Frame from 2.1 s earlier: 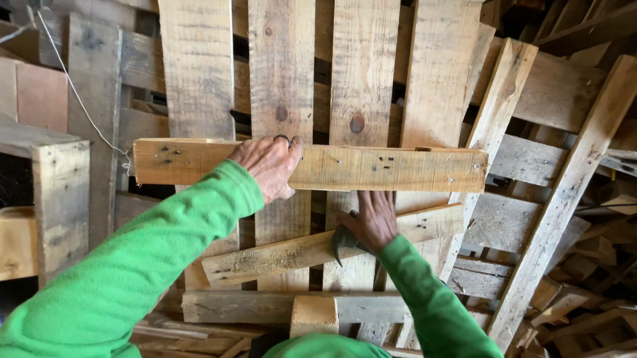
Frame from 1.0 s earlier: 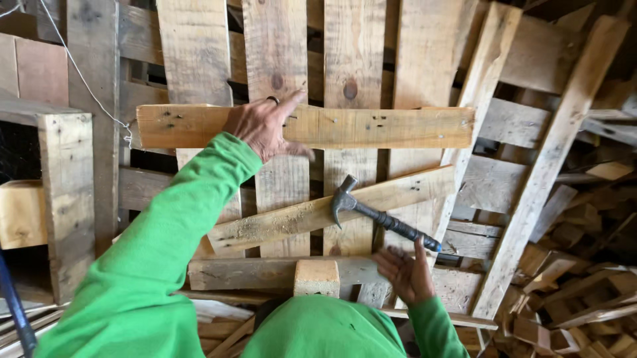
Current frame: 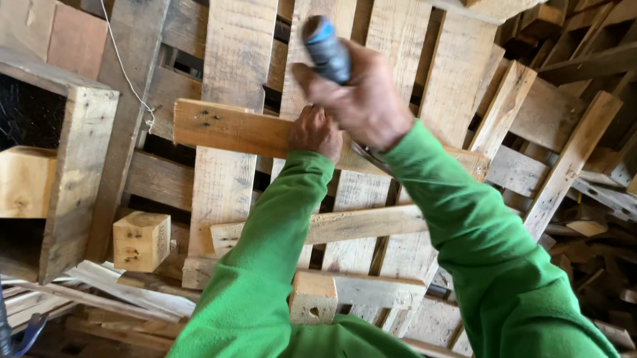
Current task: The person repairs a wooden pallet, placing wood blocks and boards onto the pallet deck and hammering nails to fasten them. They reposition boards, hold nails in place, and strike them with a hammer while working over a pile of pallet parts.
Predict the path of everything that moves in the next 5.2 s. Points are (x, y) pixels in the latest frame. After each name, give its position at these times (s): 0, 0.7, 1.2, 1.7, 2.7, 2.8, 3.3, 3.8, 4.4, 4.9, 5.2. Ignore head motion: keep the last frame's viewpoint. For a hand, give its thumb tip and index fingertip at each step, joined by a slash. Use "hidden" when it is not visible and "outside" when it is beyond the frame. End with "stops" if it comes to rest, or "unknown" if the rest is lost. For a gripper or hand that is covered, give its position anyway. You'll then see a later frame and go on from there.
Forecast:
claw hammer with black and blue grip: (340, 89) (401, 148) (456, 198) (387, 231) (383, 263) (383, 263) (383, 263) (383, 263) (383, 263) (383, 263) (396, 265)
orange-brown board with nail holes: (330, 145) (339, 145) (336, 145) (335, 149) (337, 150) (338, 150) (337, 149) (334, 149) (347, 150) stops
left hand: (335, 108)/(334, 104) (331, 112)/(332, 103) (335, 107)/(334, 102) (317, 85)/(324, 86) (322, 174)/(324, 126) (322, 173)/(325, 125) (318, 171)/(324, 123) (327, 176)/(325, 111) (311, 186)/(315, 194) (311, 246)/(318, 245) (317, 203)/(321, 207)
right hand: (323, 85)/(322, 73) (401, 148)/(409, 150) (443, 198)/(447, 199) (354, 221)/(367, 211) (334, 167)/(347, 131) (335, 168)/(347, 133) (338, 162)/(349, 124) (337, 167)/(365, 115) (348, 283)/(345, 268) (351, 277)/(345, 267) (399, 246)/(376, 239)

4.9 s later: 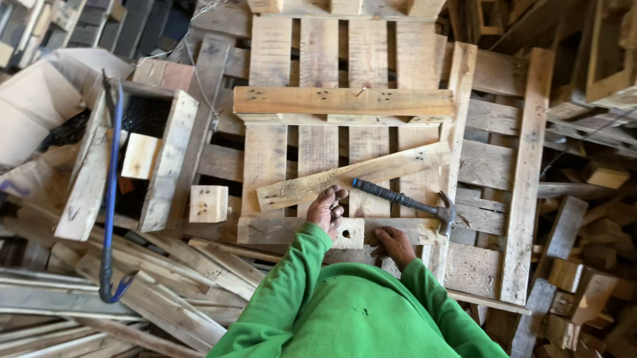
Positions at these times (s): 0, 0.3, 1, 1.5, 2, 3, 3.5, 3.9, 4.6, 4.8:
claw hammer with black and blue grip: (410, 203) (410, 204) (417, 191) (376, 171) (464, 146) (376, 223) (387, 182) (403, 146) (330, 71) (292, 48)
orange-brown board with nail holes: (343, 101) (343, 101) (340, 118) (339, 122) (338, 122) (337, 120) (337, 120) (337, 118) stops
bent steel nail: (361, 92) (361, 92) (361, 92) (361, 92) (361, 92) (361, 92) (361, 92) (361, 92) (360, 56) (360, 43)
left hand: (332, 184)/(338, 184) (330, 148)/(335, 155) (330, 90)/(324, 88) (325, 97)/(321, 93) (328, 95)/(321, 94) (339, 97)/(336, 95) (336, 99)/(336, 97) (336, 94)/(334, 93) (330, 84)/(326, 83) (327, 82)/(323, 80)
right hand: (374, 221)/(369, 223) (406, 183)/(388, 190) (403, 205)/(395, 206) (372, 187)/(368, 203) (536, 147)/(494, 150) (377, 243)/(388, 249) (406, 197)/(420, 194) (412, 170)/(398, 175) (329, 88)/(319, 82) (296, 75)/(287, 70)

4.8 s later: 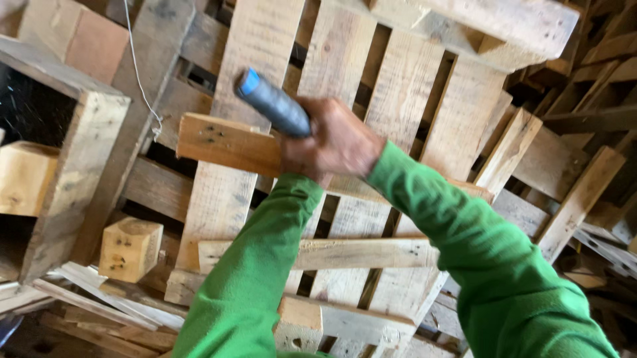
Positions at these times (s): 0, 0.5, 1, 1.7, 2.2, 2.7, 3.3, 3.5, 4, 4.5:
claw hammer with black and blue grip: (294, 119) (614, 246) (496, 243) (442, 355) (392, 312) (375, 316) (375, 316) (375, 316) (375, 316) (386, 307)
thin wooden spacer piece: hidden hidden hidden hidden (353, 193) (356, 201) (346, 157) (349, 160) (351, 161) hidden
bent steel nail: (374, 177) (382, 178) (398, 174) (371, 242) hidden hidden hidden hidden hidden hidden
straight steel nail: hidden hidden hidden hidden hidden (322, 189) (305, 172) (303, 179) (300, 174) (351, 171)
left hand: (339, 126)/(335, 120) (324, 132)/(326, 119) (309, 118)/(310, 107) (365, 253)/(364, 249) (291, 221)/(300, 206) (324, 195)/(316, 185) (322, 173)/(311, 174) (320, 181)/(311, 179) (314, 177)/(311, 176) (360, 179)/(354, 173)
right hand: (290, 151)/(279, 127) (570, 319)/(501, 265) (622, 346)/(588, 338) outside (311, 330)/(330, 328) (344, 196)/(374, 159) (339, 189)/(348, 164) (342, 189)/(350, 167) (350, 228)/(374, 198) (377, 306)/(366, 305)

